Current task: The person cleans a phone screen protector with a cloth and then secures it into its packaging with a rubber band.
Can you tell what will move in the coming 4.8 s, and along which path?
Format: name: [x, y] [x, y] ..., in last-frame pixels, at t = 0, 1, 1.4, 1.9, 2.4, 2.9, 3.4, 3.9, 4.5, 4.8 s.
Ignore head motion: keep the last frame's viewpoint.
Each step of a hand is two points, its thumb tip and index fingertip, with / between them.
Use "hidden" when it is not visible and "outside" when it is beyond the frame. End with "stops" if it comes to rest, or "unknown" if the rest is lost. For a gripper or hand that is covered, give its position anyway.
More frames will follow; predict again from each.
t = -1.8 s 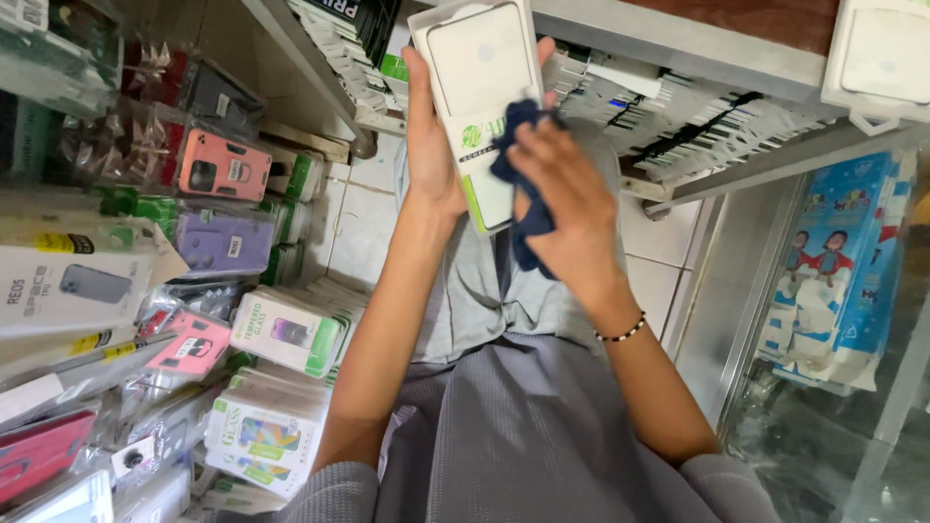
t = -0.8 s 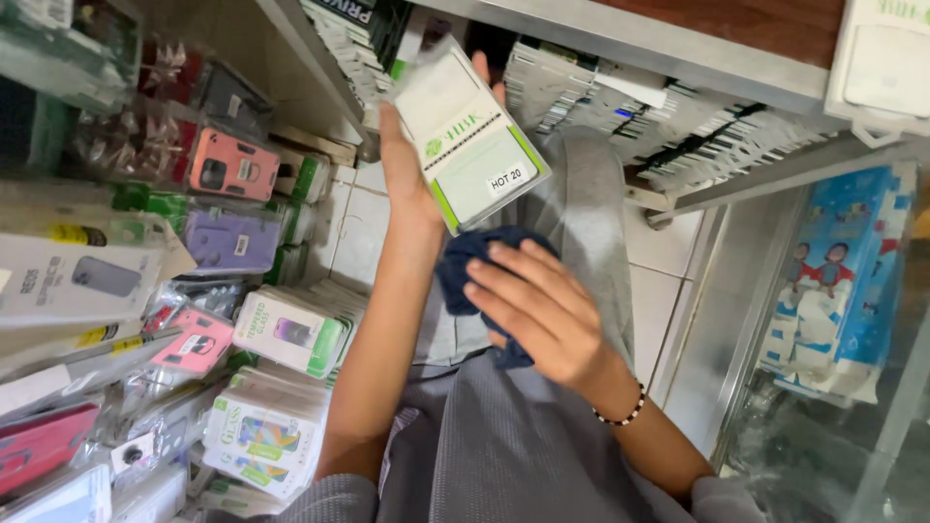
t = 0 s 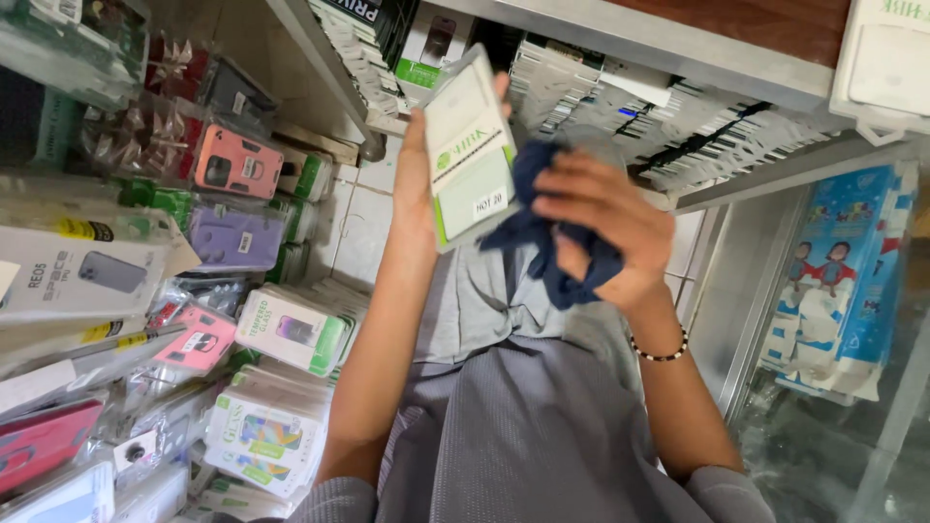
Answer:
dark blue cloth: [552, 232] [521, 180] [555, 130] [589, 126] [492, 259] [491, 200] [500, 216] [508, 177] [497, 144] [516, 115]
white and green screen protector pack: [468, 148] [486, 232] [519, 162] [498, 159] [470, 149] [484, 128] [502, 134] [508, 127] [534, 167] [519, 171]
left hand: [411, 102]/[478, 77] [497, 156]/[505, 154] [511, 199]/[529, 138] [471, 131]/[493, 106] [452, 139]/[480, 133] [425, 113]/[511, 92] [447, 118]/[531, 106] [456, 122]/[529, 120] [486, 157]/[527, 147] [485, 154]/[530, 146]
right hand: [557, 217]/[550, 190] [514, 210]/[511, 170] [539, 117]/[540, 95] [606, 78]/[598, 57] [496, 229]/[486, 213] [501, 223]/[495, 176] [506, 210]/[497, 171] [513, 179]/[504, 151] [496, 145]/[491, 113] [528, 109]/[527, 69]

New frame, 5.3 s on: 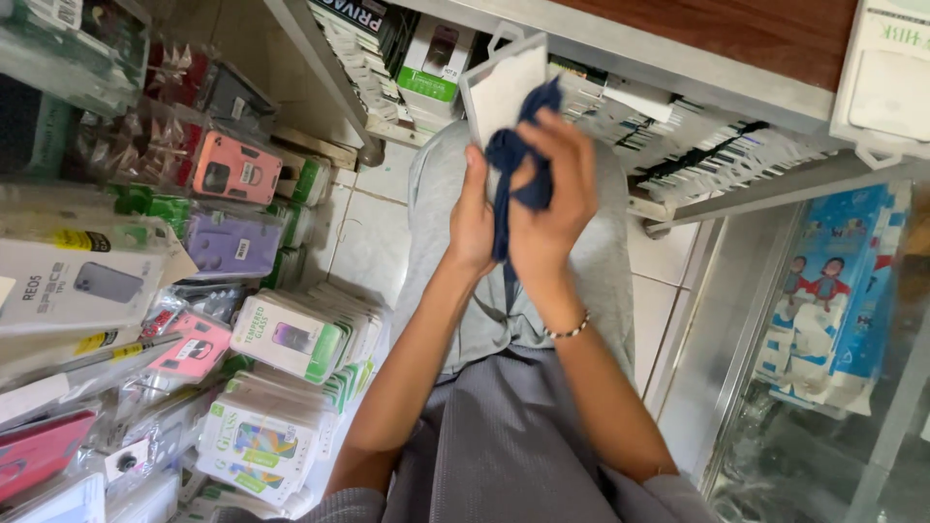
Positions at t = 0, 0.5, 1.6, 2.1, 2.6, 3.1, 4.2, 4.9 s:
dark blue cloth: [520, 167] [536, 197] outside [594, 57] [824, 206] [806, 254] [737, 198] [688, 131]
white and green screen protector pack: [509, 134] [481, 96] outside outside outside stops
white and green screen protector pack: [886, 73] [886, 73] [886, 73] [886, 73] [886, 73] [859, 67] [690, 140] [608, 206]
left hand: [471, 154]/[524, 134] [451, 114]/[436, 61] outside outside [723, 100]/[756, 82] [780, 77]/[872, 109] [653, 169]/[692, 107] [609, 189]/[625, 120]
right hand: [524, 155]/[527, 130] [528, 138]/[548, 126] outside outside [843, 132]/[864, 131] [839, 188]/[898, 156] [773, 139]/[791, 133] [642, 173]/[644, 133]

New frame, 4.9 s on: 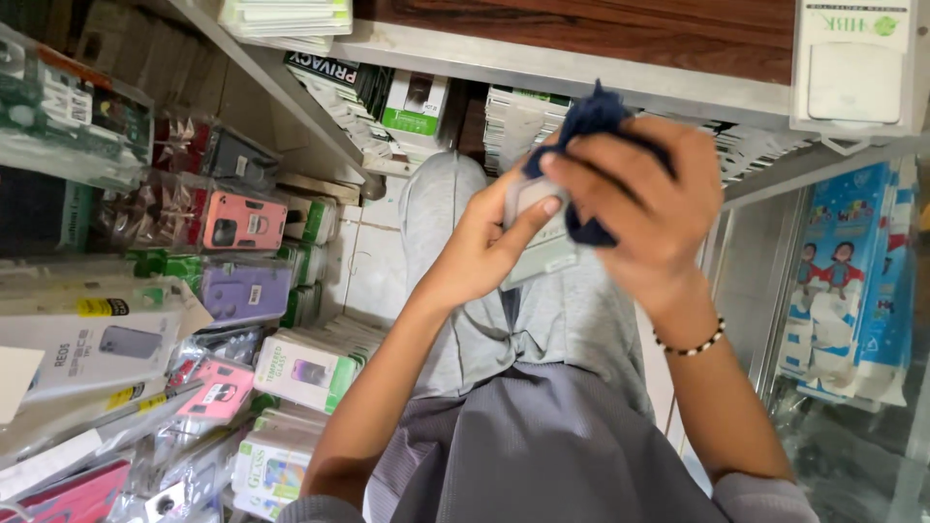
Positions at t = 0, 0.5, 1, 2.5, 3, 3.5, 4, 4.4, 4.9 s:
dark blue cloth: [593, 153] [644, 158] [624, 193] [661, 183] [614, 173] [596, 182] [594, 193] [556, 230] [576, 222]
white and green screen protector pack: [541, 225] [536, 183] [531, 198] [529, 165] [534, 178] [522, 164] [524, 169] [507, 166] [513, 175]
left hand: [552, 206]/[557, 143] [542, 192]/[558, 133] [538, 204]/[569, 153] [510, 198]/[550, 129] [526, 192]/[565, 138] [522, 173]/[553, 124] [532, 168]/[569, 112] [521, 147]/[559, 97] [520, 184]/[573, 88]
right hand: [563, 193]/[552, 160] [616, 178]/[609, 133] [576, 192]/[576, 176] [680, 127]/[687, 112] [624, 115]/[645, 88] [613, 116]/[624, 105] [613, 118]/[621, 110] [547, 163]/[563, 155] [573, 165]/[589, 145]

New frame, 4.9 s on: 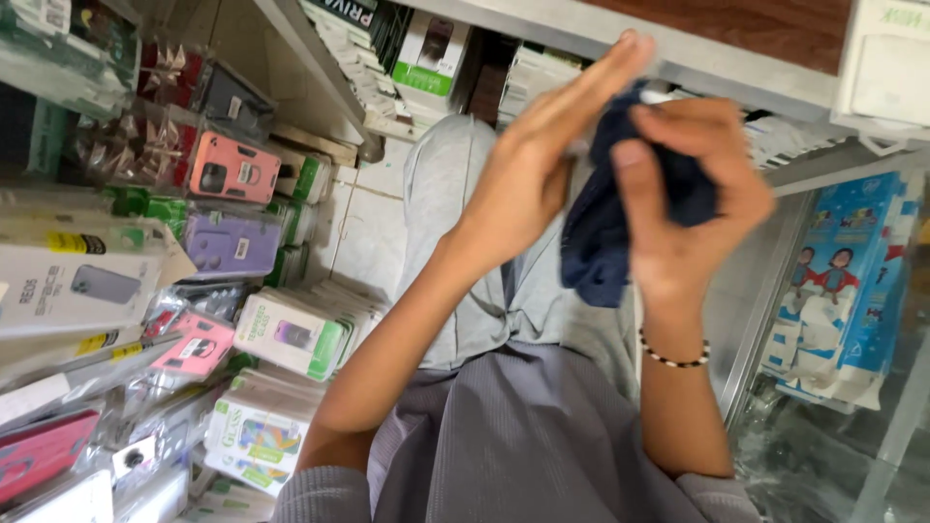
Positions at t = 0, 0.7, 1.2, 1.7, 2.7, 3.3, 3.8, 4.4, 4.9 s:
dark blue cloth: [618, 203] [568, 204] [585, 187] [564, 207] [523, 284] [553, 290] [513, 283] [559, 293] [555, 256]
white and green screen protector pack: [584, 138] [556, 195] [540, 228] [526, 203] [500, 157] [465, 148] [480, 156] [475, 172] [484, 217]
left hand: [554, 161]/[631, 58] [549, 112]/[573, 51] [531, 110]/[577, 57] [551, 115]/[560, 56] [487, 79]/[463, 27] [370, 78]/[462, 76] [385, 100]/[472, 76] [427, 96]/[498, 85] [479, 129]/[518, 133]
right hand: [623, 141]/[643, 121] [557, 158]/[571, 137] [581, 140]/[595, 134] [551, 166]/[566, 157] [500, 245]/[502, 227] [539, 248]/[548, 237] [500, 245]/[507, 244] [529, 263]/[535, 242] [521, 224]/[521, 201]

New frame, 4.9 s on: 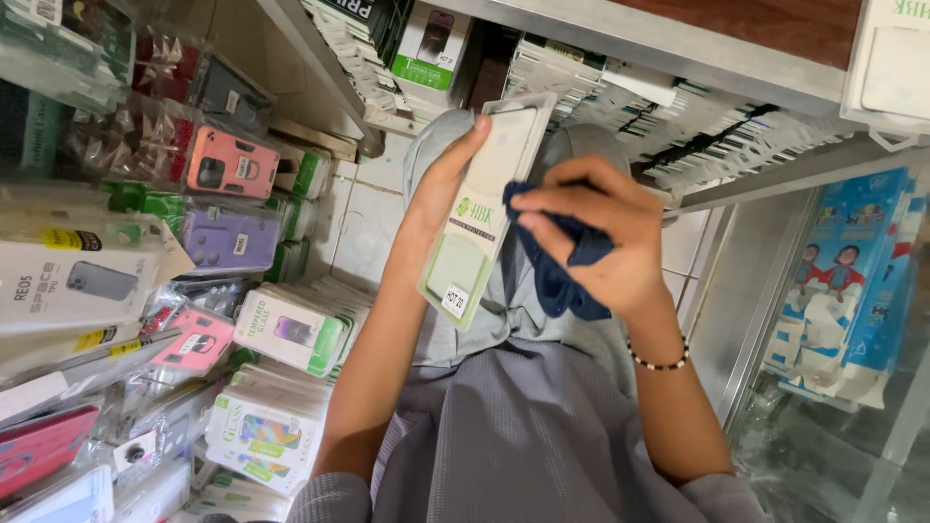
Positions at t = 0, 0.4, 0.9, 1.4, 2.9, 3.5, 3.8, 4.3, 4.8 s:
dark blue cloth: [559, 254] [627, 121] [473, 118] [480, 116] [484, 203] [523, 217] [513, 226] [559, 236] [502, 254]
white and green screen protector pack: [485, 211] [497, 190] [535, 151] [542, 155] [506, 117] [488, 117] [490, 117] [460, 133] [460, 137]
left hand: [481, 120]/[521, 124] [440, 99]/[484, 59] [442, 85]/[502, 18] [459, 100]/[506, 73] [419, 40]/[502, 22] [391, 66]/[466, 41] [394, 78]/[454, 52] [367, 98]/[426, 61] [470, 137]/[428, 95]
right hand: [524, 220]/[526, 197] [632, 48]/[640, 26] [477, 141]/[475, 82] [493, 123]/[491, 96] [483, 219]/[480, 202] [516, 230]/[510, 207] [516, 240]/[512, 225] [558, 197]/[579, 181] [490, 244]/[507, 240]

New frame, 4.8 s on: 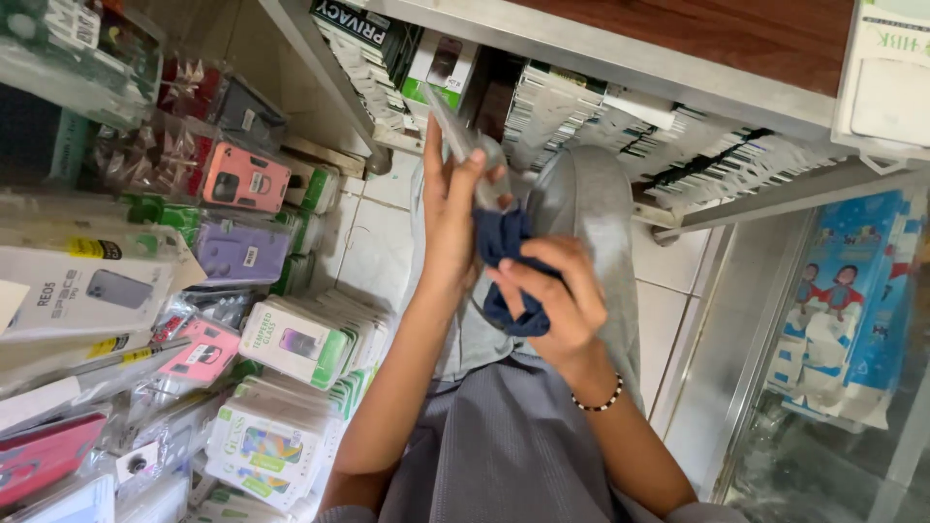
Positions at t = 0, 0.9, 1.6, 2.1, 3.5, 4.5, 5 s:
dark blue cloth: [509, 269] [460, 274] [485, 212] [491, 180] [494, 268] [476, 36] [472, 33]
white and green screen protector pack: [468, 157] [490, 151] [499, 173] [520, 204] [482, 138] outside outside
left hand: [478, 157]/[438, 117] [413, 149]/[515, 122] [429, 168]/[493, 162] [455, 187]/[521, 190] [474, 169]/[476, 127] outside outside
right hand: [497, 259]/[513, 255] [457, 266]/[426, 242] [474, 228]/[474, 194] [482, 184]/[479, 168] [481, 215]/[502, 188] outside outside

